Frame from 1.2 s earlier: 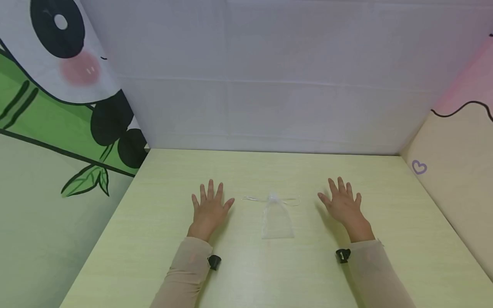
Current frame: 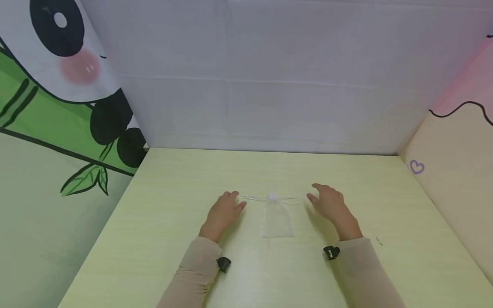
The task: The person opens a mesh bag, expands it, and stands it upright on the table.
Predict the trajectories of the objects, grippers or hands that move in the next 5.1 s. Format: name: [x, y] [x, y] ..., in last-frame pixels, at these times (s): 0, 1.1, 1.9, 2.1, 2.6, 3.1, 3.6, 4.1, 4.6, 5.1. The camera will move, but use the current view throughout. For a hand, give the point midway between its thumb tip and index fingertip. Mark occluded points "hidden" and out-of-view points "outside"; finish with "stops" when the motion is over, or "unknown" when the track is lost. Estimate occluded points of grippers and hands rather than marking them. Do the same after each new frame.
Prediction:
left hand: [234, 198] [253, 203] [259, 206] [259, 207] [260, 207] [262, 202] [265, 196] stops
right hand: [303, 189] [287, 193] [277, 196] [275, 197] [270, 200] [273, 195] [274, 189] [276, 187] [279, 188] [284, 187]

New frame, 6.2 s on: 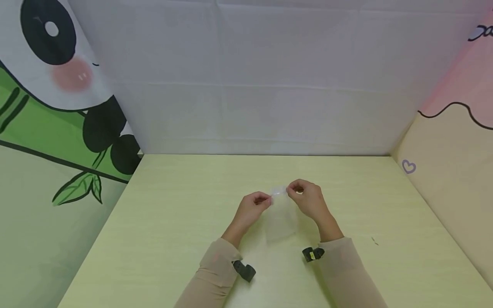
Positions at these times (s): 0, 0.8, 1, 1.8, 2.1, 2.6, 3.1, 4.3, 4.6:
white mesh drawstring bag: [280, 215] [272, 212] [272, 211] [277, 211] [279, 212] [278, 217] [271, 225] [287, 234] [291, 237]
left hand: [265, 199] [254, 191] [253, 190] [264, 191] [263, 197] [264, 199] [263, 201] [261, 212] [262, 215]
right hand: [281, 189] [286, 191] [285, 191] [284, 190] [281, 192] [275, 197] [277, 205] [286, 206] [287, 205]

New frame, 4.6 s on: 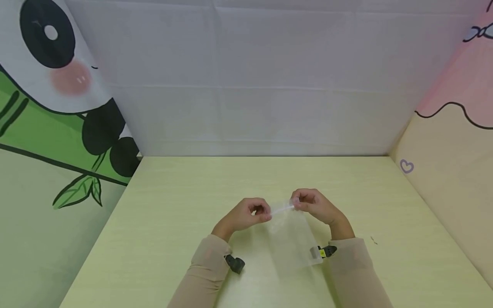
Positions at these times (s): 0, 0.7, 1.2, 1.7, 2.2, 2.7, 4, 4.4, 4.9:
white mesh drawstring bag: [291, 237] [284, 235] [284, 226] [278, 196] [278, 189] [282, 201] [284, 204] [284, 211] [285, 211]
left hand: [262, 216] [260, 210] [255, 205] [261, 198] [261, 195] [263, 198] [261, 191] [260, 191] [263, 186]
right hand: [287, 205] [285, 205] [284, 197] [285, 193] [284, 197] [285, 190] [288, 185] stops

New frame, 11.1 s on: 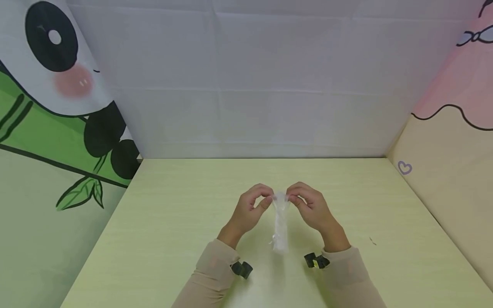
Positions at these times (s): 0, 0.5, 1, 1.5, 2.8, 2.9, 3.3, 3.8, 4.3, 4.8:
white mesh drawstring bag: [280, 222] [296, 227] [275, 226] [284, 226] [279, 224] [279, 225] [279, 227] [277, 225] [276, 228] [283, 230]
left hand: [266, 197] [273, 203] [265, 201] [263, 204] [261, 204] [261, 205] [259, 206] [260, 204] [259, 202] [263, 207]
right hand: [281, 199] [279, 202] [281, 205] [283, 202] [285, 203] stops

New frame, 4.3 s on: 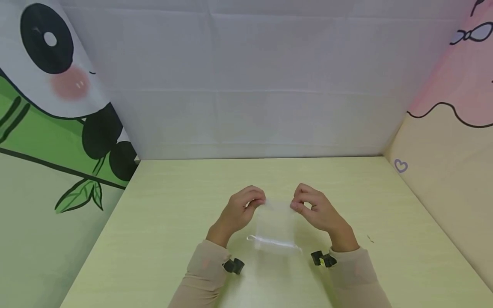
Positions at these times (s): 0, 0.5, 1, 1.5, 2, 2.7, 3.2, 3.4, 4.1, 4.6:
white mesh drawstring bag: [276, 227] [282, 228] [284, 229] [292, 227] [285, 231] [284, 231] [283, 225] [283, 221] [279, 211] [280, 188]
left hand: [258, 201] [262, 206] [263, 209] [268, 212] [260, 210] [261, 210] [262, 207] [262, 205] [256, 194] [257, 189]
right hand: [285, 208] [283, 206] [289, 207] [289, 203] [291, 209] [288, 209] [287, 205] [287, 202] [285, 196] [288, 193]

